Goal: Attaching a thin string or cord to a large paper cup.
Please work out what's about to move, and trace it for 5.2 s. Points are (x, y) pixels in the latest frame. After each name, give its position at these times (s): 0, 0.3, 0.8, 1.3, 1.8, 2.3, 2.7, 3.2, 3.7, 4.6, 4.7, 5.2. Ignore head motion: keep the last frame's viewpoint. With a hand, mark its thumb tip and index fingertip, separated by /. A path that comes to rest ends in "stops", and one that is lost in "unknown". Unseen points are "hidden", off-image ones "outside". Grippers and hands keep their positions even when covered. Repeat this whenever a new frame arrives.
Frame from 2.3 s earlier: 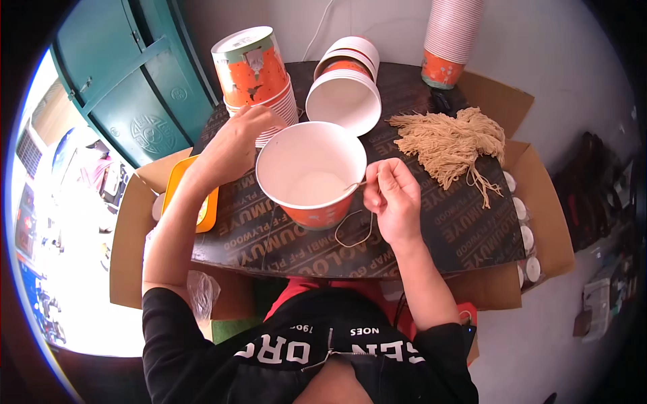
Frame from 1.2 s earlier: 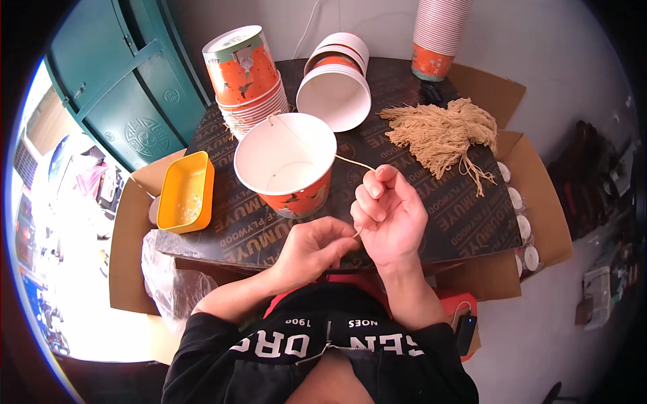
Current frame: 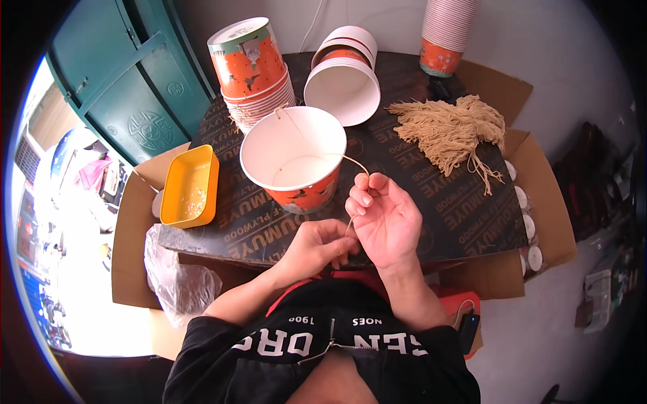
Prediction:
thin beige string: (358, 164) (346, 165) (345, 168) (350, 167) (350, 165) (348, 160) (345, 158) (346, 160) (291, 140) (324, 167) stops
left hand: (350, 240)/(355, 230) (331, 237)/(327, 239) (280, 196)/(280, 175) (296, 202)/(287, 197) (290, 191)/(284, 190) (309, 190)/(323, 176) (309, 186)/(305, 186) (320, 181)/(319, 188) (328, 189)/(327, 186) (328, 181)/(323, 181) (328, 187)/(323, 183) (324, 185)/(318, 180)
right hand: (392, 182)/(373, 179) (339, 219)/(336, 201) (331, 217)/(334, 215) (343, 205)/(345, 207) (337, 204)/(343, 206) (330, 198)/(333, 198) (334, 201)/(337, 197) (338, 198)/(338, 193) (326, 165)/(312, 151) (342, 188)/(344, 184) (344, 185)/(343, 182) (343, 182)/(333, 173)

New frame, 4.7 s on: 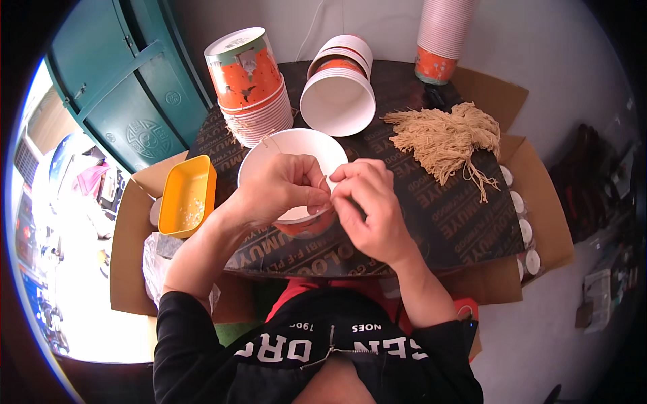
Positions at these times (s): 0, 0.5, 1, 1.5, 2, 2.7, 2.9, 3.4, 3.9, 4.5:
right hand: (341, 197)/(340, 194) (339, 194)/(329, 185) (338, 197)/(336, 191) (340, 196)/(331, 191) (339, 198)/(339, 192) (334, 201)/(334, 192) (339, 194)/(341, 182) (338, 192)/(332, 188) (333, 194)/(329, 193) (337, 195)/(342, 195)

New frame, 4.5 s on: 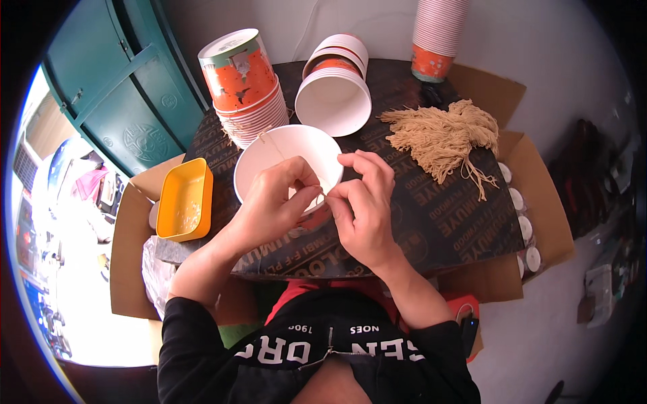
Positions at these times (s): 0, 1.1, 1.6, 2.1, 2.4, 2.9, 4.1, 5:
large orange paper cup with white interior: (290, 177) (294, 177) (293, 178) (296, 176) (293, 175) (296, 177) (299, 180) (209, 41)
thin beige string: (319, 194) (320, 190) (319, 182) (315, 166) (311, 168) (314, 165) (322, 152) hidden
left hand: (312, 192)/(309, 187) (305, 198)/(301, 194) (310, 211)/(308, 206) (314, 198)/(314, 193) (311, 212)/(317, 203) (316, 214)/(312, 211) (247, 157)/(241, 157) (257, 38)/(253, 42)
right hand: (332, 197)/(337, 196) (329, 196)/(332, 194) (328, 200)/(330, 193) (330, 207)/(330, 204) (330, 207)/(328, 206) (337, 199)/(342, 200) (347, 216)/(350, 204) (399, 209)/(394, 208)

